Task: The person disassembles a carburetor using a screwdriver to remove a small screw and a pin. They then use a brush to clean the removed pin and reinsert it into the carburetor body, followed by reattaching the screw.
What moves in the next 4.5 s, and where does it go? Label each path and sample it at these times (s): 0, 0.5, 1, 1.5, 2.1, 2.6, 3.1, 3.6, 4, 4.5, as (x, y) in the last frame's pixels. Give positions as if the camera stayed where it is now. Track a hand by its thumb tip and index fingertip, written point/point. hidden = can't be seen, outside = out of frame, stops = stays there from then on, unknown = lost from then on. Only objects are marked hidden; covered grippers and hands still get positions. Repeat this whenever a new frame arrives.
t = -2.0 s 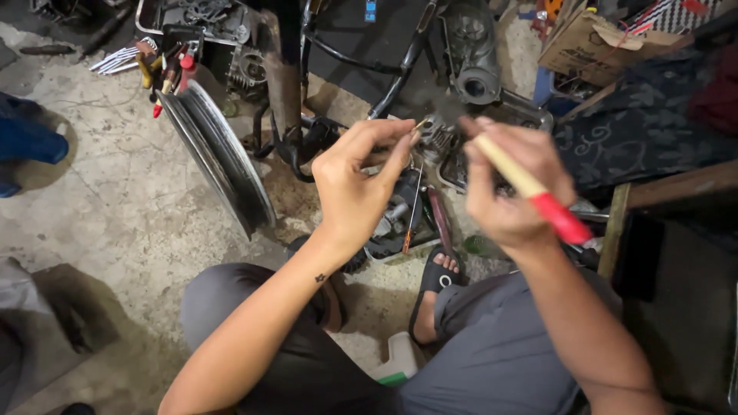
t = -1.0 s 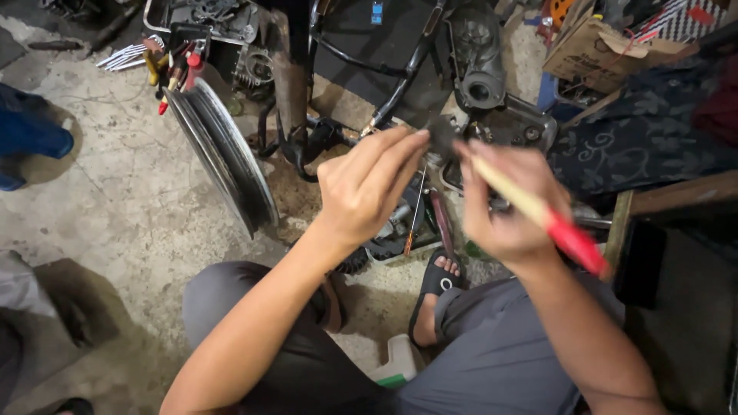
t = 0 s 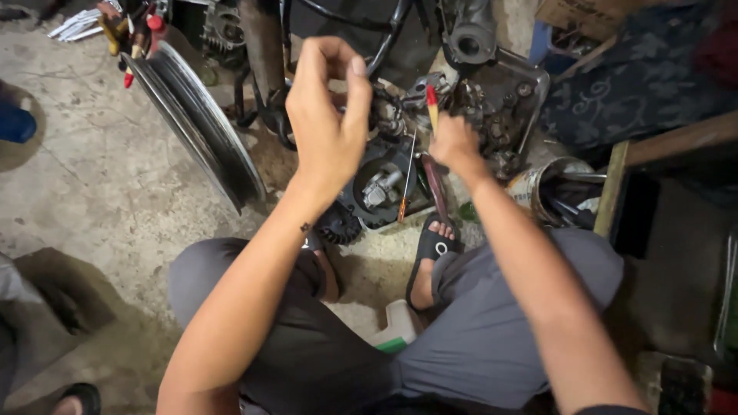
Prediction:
wooden brush with red-tipped handle: (434, 114) (427, 184) (397, 189) stops
small brass pin: (395, 64) (384, 65) (385, 52) (388, 63) (400, 62) (398, 73) (380, 64) (394, 69) (383, 72) (374, 74)
left hand: (355, 62)/(352, 68) (373, 65)/(378, 57) (371, 50)/(383, 63) (380, 60)/(387, 71) (387, 63)/(391, 47) (390, 74)/(386, 63) (369, 58)/(374, 58) (382, 67)/(380, 60) (377, 60)/(374, 58) (323, 23)/(332, 67)
right hand: (434, 141)/(438, 133) (421, 194)/(425, 190) (404, 63)/(397, 52) (389, 71)/(394, 60) (403, 74)/(413, 62) (395, 82)/(428, 80) (395, 73)/(380, 84) (399, 74)/(386, 89) (385, 72)/(384, 73) (376, 81)/(382, 77)

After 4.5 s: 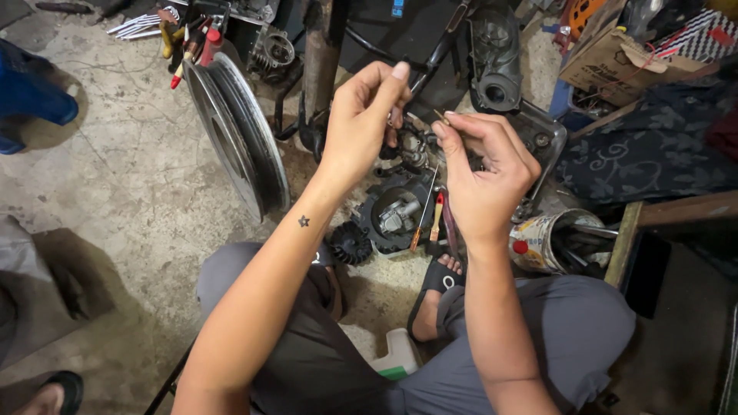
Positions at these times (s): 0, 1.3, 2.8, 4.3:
small brass pin: (441, 115) hidden hidden (489, 139)
silver carburetor body: (399, 216) (397, 212) (423, 105) (446, 121)
left hand: (404, 67)/(402, 104) (417, 90)/(415, 98) (402, 68)/(418, 71) (426, 94)/(450, 79)
right hand: (441, 122)/(447, 119) (373, 219)/(405, 230) (488, 121)/(490, 107) (497, 138)/(508, 131)

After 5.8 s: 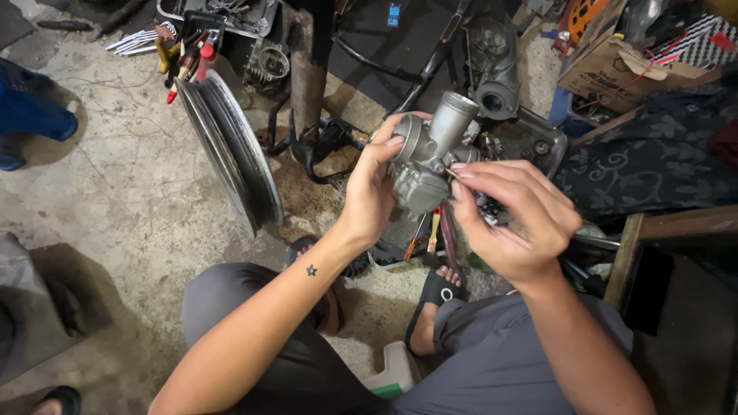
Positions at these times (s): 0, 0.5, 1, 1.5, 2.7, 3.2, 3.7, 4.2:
small brass pin: (452, 173) (463, 165) (488, 149) (470, 162) (457, 167) hidden hidden hidden
silver carburetor body: (429, 156) (430, 152) (443, 134) (435, 128) (432, 135) (439, 137) (440, 138) (444, 131)
left hand: (397, 143)/(430, 124) (393, 142)/(410, 121) (463, 182)/(432, 96) (453, 173)/(415, 97) (447, 175)/(414, 103) (451, 178)/(421, 109) (448, 181)/(423, 109) (439, 170)/(419, 108)
right hand: (454, 177)/(461, 176) (469, 169)/(476, 169) (497, 153)/(507, 152) (481, 166)/(491, 163) (464, 167)/(469, 162) (466, 173)/(472, 164) (471, 174)/(477, 166) (472, 165)/(477, 154)

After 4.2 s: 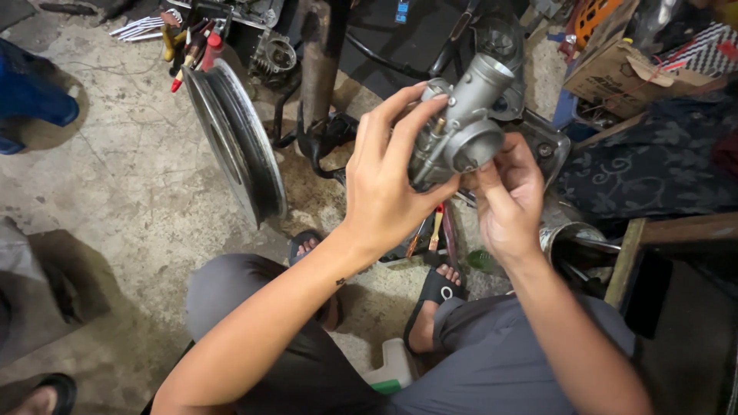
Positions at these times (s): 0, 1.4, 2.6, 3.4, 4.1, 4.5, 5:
silver carburetor body: (461, 124) (485, 151) (441, 130) (405, 112) (369, 99) (368, 101) (382, 97)
long screwdriver with orange handle: (420, 232) (420, 232) (420, 232) (420, 232) (420, 232) (420, 232) (420, 216)
left hand: (452, 165)/(438, 100) (462, 200)/(445, 135) (405, 113)/(440, 127) (356, 94)/(426, 115) (315, 79)/(405, 100) (339, 84)/(398, 93) (365, 89)/(413, 93)
right hand: (485, 161)/(489, 151) (480, 173)/(484, 139) (523, 150)/(501, 153) (437, 184)/(445, 187) (405, 233)/(416, 226) (432, 217)/(440, 212) (416, 238)/(433, 222)

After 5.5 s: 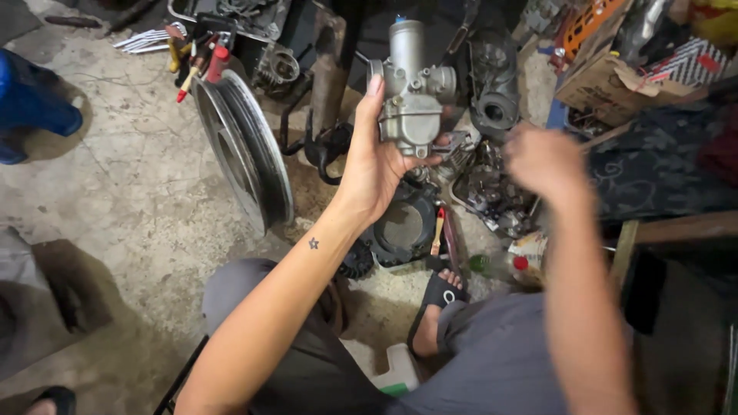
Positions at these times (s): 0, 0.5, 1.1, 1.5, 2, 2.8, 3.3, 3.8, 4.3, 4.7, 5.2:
silver carburetor body: (411, 95) (383, 71) (372, 70) (381, 74) (378, 73) (371, 66) (369, 68) (360, 62) stops
long screwdriver with orange handle: (452, 200) (525, 124) (509, 145) (504, 148) (500, 146) (504, 143) (506, 146) (504, 150) (507, 153) (508, 148) (506, 147)
left hand: (377, 87)/(428, 90) (358, 70)/(376, 69) (351, 89)/(361, 61) (366, 93)/(371, 64) (367, 93)/(365, 52) (378, 89)/(363, 52) (384, 93)/(363, 63) (374, 88)/(354, 56) stops
right hand: (519, 152)/(516, 156) (565, 153)/(569, 155) (549, 169)/(553, 169) (544, 170)/(549, 170) (544, 171)/(551, 171) (547, 166)/(553, 168) (544, 167)/(553, 171) (536, 177)/(543, 170) (531, 191)/(539, 167) (545, 175)/(541, 170) (544, 173)/(542, 169)

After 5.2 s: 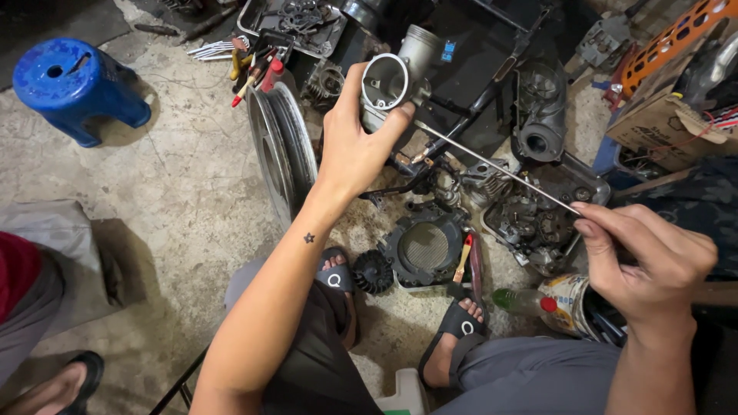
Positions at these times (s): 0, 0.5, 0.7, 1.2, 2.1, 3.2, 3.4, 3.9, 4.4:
silver carburetor body: (397, 84) (398, 86) (399, 86) (398, 86) (412, 99) (417, 154) (413, 151) stops
long screwdriver with orange handle: (526, 183) (526, 184) (527, 184) (524, 184) (542, 196) (540, 246) stops
left hand: (406, 107)/(392, 79) (409, 108)/(395, 81) (409, 109)/(394, 83) (407, 109)/(391, 80) (404, 94)/(406, 91) (419, 146)/(420, 147) (414, 143)/(417, 143) stops
right hand: (577, 212)/(575, 208) (580, 211)/(576, 208) (580, 210)/(576, 207) (578, 212)/(572, 208) (591, 232)/(600, 213) (615, 263)/(608, 268) (601, 271)/(609, 271) (600, 266)/(598, 264) (581, 277)/(602, 271)

